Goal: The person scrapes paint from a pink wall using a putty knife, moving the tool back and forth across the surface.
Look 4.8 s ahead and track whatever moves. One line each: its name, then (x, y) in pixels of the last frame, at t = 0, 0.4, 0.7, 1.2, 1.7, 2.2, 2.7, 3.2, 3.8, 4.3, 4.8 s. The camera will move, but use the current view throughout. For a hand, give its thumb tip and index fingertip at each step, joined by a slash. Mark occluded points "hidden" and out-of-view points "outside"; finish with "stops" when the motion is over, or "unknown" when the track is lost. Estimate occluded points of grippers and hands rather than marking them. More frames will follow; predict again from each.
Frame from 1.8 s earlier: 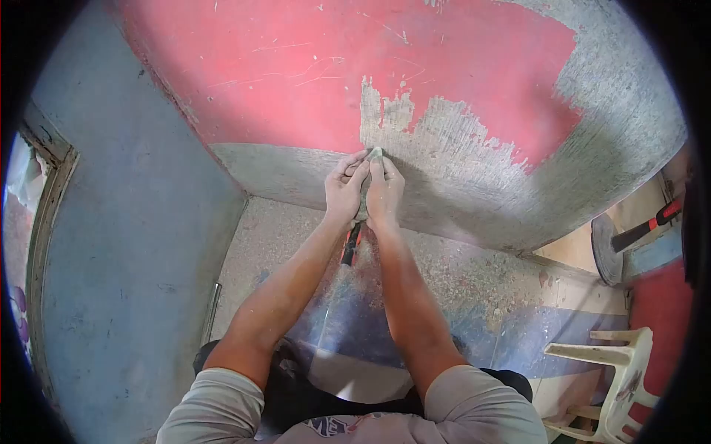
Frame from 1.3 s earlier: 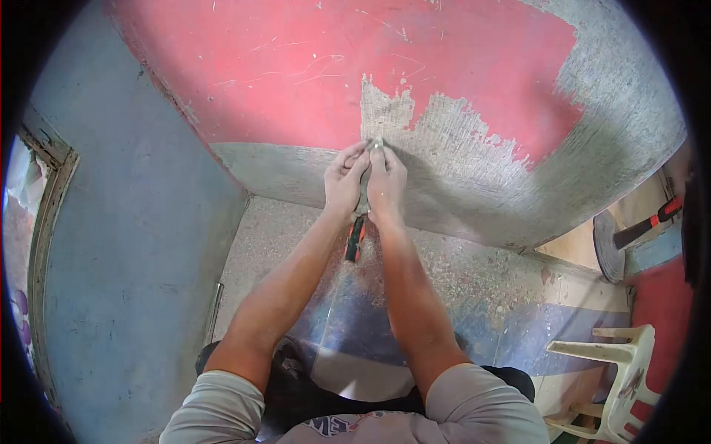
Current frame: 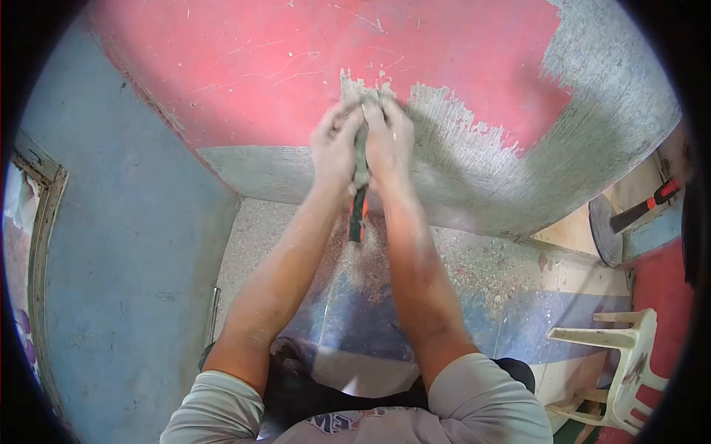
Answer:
putty knife with black and orange handle: (361, 172) (361, 197) (358, 186) (372, 170) (377, 194) (378, 193) (381, 186) (383, 182) (378, 199) (375, 202) (385, 204)
left hand: (363, 116)/(361, 104) (360, 139)/(360, 129) (359, 134)/(360, 124) (374, 114)/(375, 102) (382, 141)/(383, 132) (382, 144)/(385, 136) (382, 133)/(383, 123) (386, 127)/(388, 116) (379, 150)/(379, 140) (379, 152)/(380, 141) (388, 157)/(390, 148)
right hand: (374, 106)/(365, 104) (373, 130)/(364, 129) (370, 126)/(361, 126) (385, 107)/(375, 103) (393, 135)/(383, 130) (394, 137)/(385, 134) (396, 125)/(383, 123) (397, 119)/(388, 116) (394, 142)/(381, 142) (390, 144)/(382, 142) (400, 145)/(391, 143)

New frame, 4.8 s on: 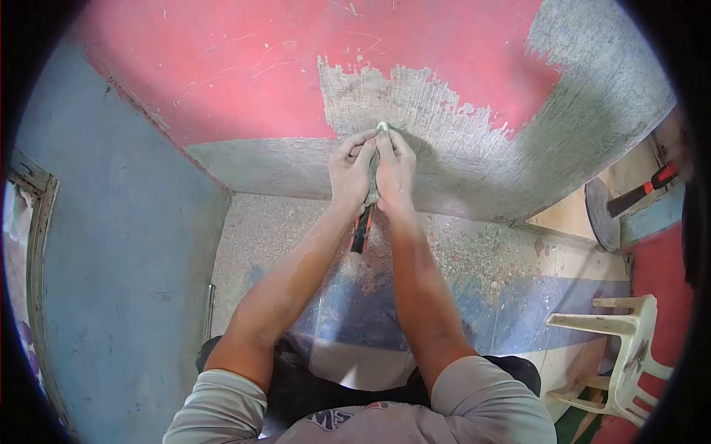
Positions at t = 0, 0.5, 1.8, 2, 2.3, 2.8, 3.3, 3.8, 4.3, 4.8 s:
putty knife with black and orange handle: (371, 191) (372, 187) (356, 207) (337, 198) (326, 205) (327, 192) (326, 202) (326, 206) (331, 200) (326, 179)
left hand: (372, 143)/(374, 134) (375, 132)/(375, 123) (355, 164)/(350, 150) (331, 161)/(333, 152) (323, 170)/(324, 160) (320, 156)/(320, 147) (322, 165)/(320, 154) (324, 172)/(324, 161) (329, 166)/(327, 154) (322, 140)/(321, 128)
right hand: (384, 131)/(374, 128) (386, 124)/(375, 124) (364, 157)/(355, 157) (341, 148)/(330, 151) (328, 157)/(320, 168) (327, 144)/(318, 157) (330, 155)/(320, 167) (332, 158)/(324, 172) (335, 150)/(328, 165) (329, 127)/(322, 144)

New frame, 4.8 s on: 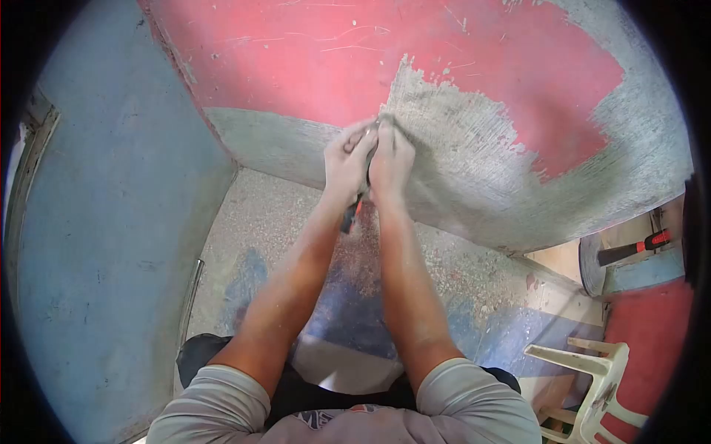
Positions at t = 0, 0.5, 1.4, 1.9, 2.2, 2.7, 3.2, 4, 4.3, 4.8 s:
putty knife with black and orange handle: (367, 179) (367, 175) (369, 185) (354, 196) (356, 173) (349, 194) (355, 162) (362, 145) (351, 182) (357, 182)
left hand: (372, 138)/(372, 124) (374, 136)/(375, 124) (375, 143)/(375, 131) (362, 153)/(361, 143) (365, 132)/(365, 121) (357, 154)/(358, 144) (368, 115)/(370, 104) (375, 95)/(375, 81) (362, 133)/(365, 120) (369, 134)/(371, 123)
right hand: (386, 127)/(371, 141) (391, 125)/(372, 137) (389, 132)/(373, 144) (375, 144)/(359, 153) (381, 122)/(365, 135) (370, 145)/(352, 153) (385, 108)/(366, 119) (391, 83)/(373, 97) (379, 125)/(360, 132) (386, 122)/(365, 132)

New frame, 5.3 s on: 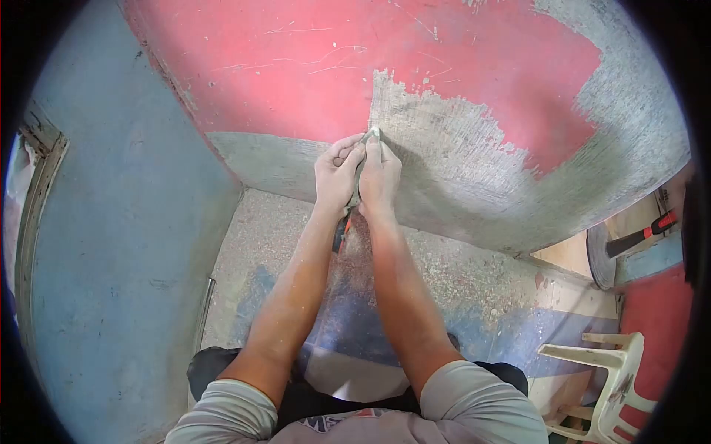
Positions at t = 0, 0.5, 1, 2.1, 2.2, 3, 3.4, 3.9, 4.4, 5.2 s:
putty knife with black and orange handle: (355, 193) (355, 210) (356, 210) (355, 199) (349, 201) (342, 194) (346, 200) (351, 184) (350, 198) (351, 194)
left hand: (361, 143)/(361, 133) (356, 167)/(357, 158) (354, 174)/(363, 171) (351, 174)/(358, 169) (344, 173)/(353, 168) (349, 168)/(357, 174) (351, 167)/(363, 172) (354, 148)/(365, 153) (353, 163)/(364, 166) (355, 155)/(366, 159)
right hand: (376, 131)/(359, 144) (372, 154)/(360, 167) (366, 183)/(366, 190) (365, 174)/(366, 172) (359, 174)/(361, 171) (357, 169)/(361, 162) (364, 165)/(361, 168) (367, 138)/(365, 151) (366, 154)/(364, 166) (368, 148)/(366, 163)

